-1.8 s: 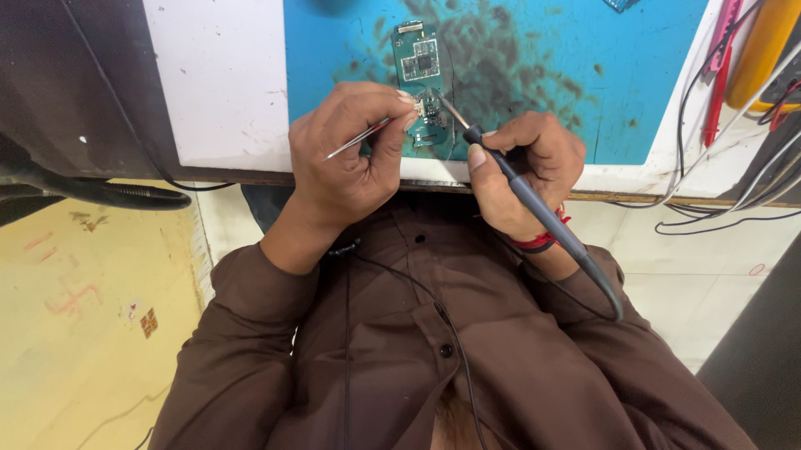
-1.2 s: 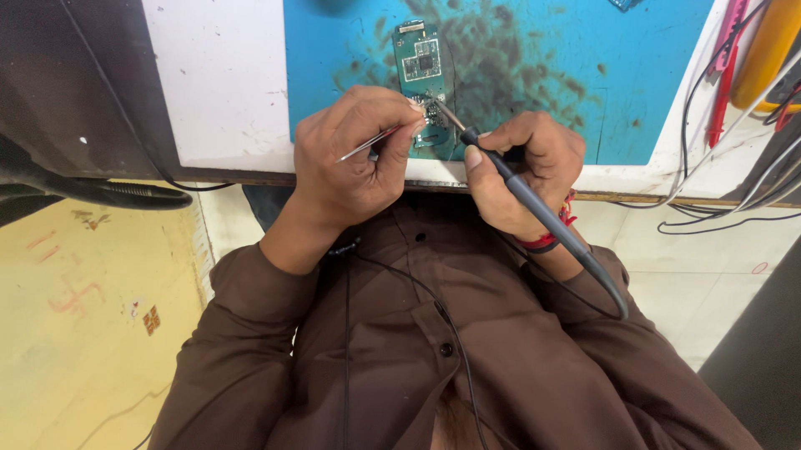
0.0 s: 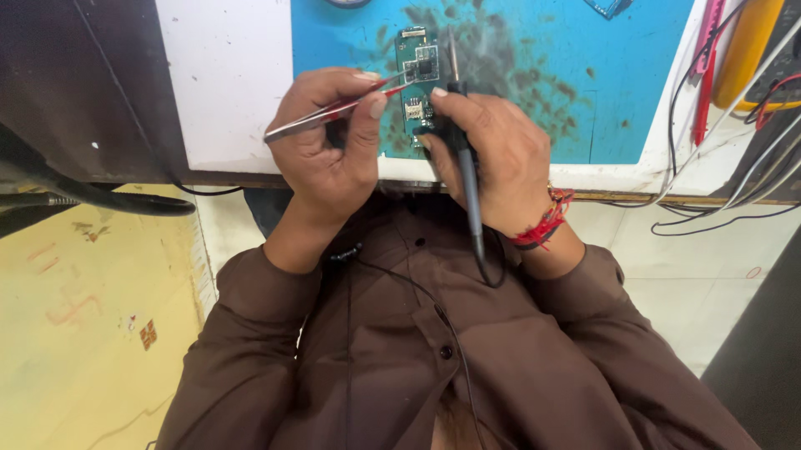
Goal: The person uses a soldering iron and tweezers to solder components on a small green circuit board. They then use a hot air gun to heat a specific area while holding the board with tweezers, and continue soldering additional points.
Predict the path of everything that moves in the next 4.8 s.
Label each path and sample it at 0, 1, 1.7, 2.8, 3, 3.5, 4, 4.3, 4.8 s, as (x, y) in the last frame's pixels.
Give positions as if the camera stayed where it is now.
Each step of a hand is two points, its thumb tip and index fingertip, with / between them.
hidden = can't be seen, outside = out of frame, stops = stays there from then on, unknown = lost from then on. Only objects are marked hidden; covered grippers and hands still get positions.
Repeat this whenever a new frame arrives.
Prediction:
grey soldering iron: (464, 153) (505, 180) (499, 172) stops
red and silver tweezers: (338, 110) (348, 115) (358, 118) stops
small green circuit board: (418, 87) (409, 71) stops
left hand: (377, 97)/(364, 84) (389, 104)/(380, 94) (398, 100)/(387, 93) stops
right hand: (425, 134)/(436, 91) (463, 138)/(479, 130) (451, 136)/(468, 131) stops

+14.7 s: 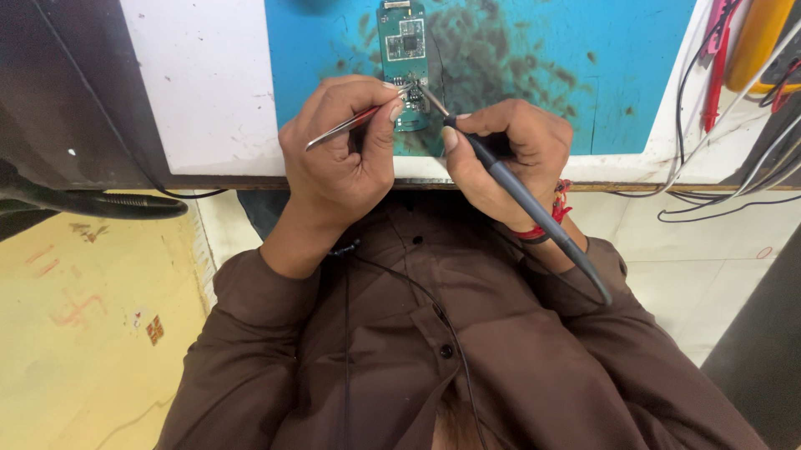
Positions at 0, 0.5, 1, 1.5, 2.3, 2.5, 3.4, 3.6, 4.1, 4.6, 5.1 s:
grey soldering iron: (498, 170) (498, 171) (498, 170) (498, 169) (496, 168) (499, 169) (498, 171) (497, 171) (500, 174) (529, 173) (604, 194)
red and silver tweezers: (355, 119) (355, 118) (356, 119) (356, 119) (355, 118) (355, 119) (356, 118) (356, 117) (356, 120) (355, 131) (340, 184)
left hand: (396, 97)/(385, 93) (395, 99)/(384, 94) (395, 101)/(387, 95) (395, 98)/(387, 93) (395, 98)/(387, 93) (395, 99)/(387, 93) (396, 98)/(387, 96) (395, 99)/(386, 97) (395, 100)/(385, 98) (397, 112)/(386, 108) (384, 164)/(372, 152)
right hand: (451, 129)/(468, 126) (448, 133)/(468, 128) (449, 132)/(468, 125) (449, 130)/(468, 123) (449, 129)/(465, 124) (451, 129)/(470, 122) (450, 133)/(467, 124) (449, 131)/(467, 124) (453, 130)/(470, 125) (487, 120)/(505, 115) (510, 140)/(524, 146)

